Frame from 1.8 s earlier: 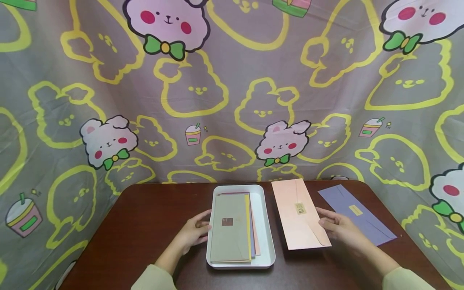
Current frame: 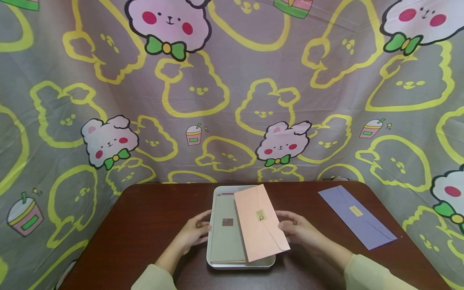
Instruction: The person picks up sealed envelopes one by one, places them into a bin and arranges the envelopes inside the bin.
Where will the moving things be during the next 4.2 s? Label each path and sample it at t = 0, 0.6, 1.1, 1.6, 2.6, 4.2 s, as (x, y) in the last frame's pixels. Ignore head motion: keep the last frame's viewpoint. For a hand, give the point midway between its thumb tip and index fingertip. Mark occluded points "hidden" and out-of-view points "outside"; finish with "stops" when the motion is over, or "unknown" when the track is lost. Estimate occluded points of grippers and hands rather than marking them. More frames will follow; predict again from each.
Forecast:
pink envelope with gold seal: (260, 222) (249, 220) (242, 223) (240, 222) stops
right hand: (275, 219) (264, 220) (257, 223) (255, 223) (263, 216) (344, 197)

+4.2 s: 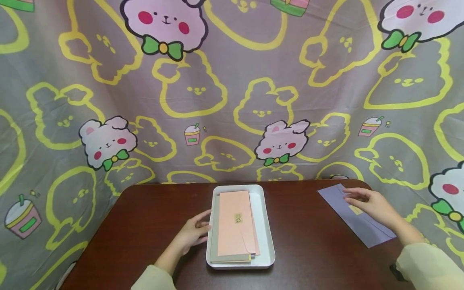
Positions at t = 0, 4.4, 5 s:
purple envelope with gold seal: (355, 214) hidden (296, 206)

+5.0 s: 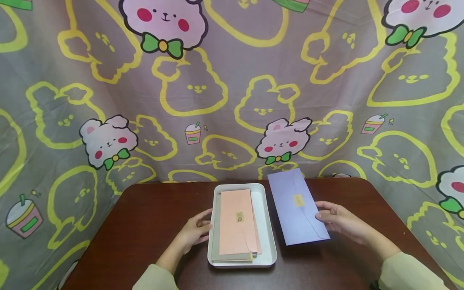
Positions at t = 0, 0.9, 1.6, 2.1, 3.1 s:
purple envelope with gold seal: (298, 205) (274, 208) (255, 214) (245, 217) (238, 219)
right hand: (313, 212) (287, 215) (267, 221) (258, 222) (256, 219)

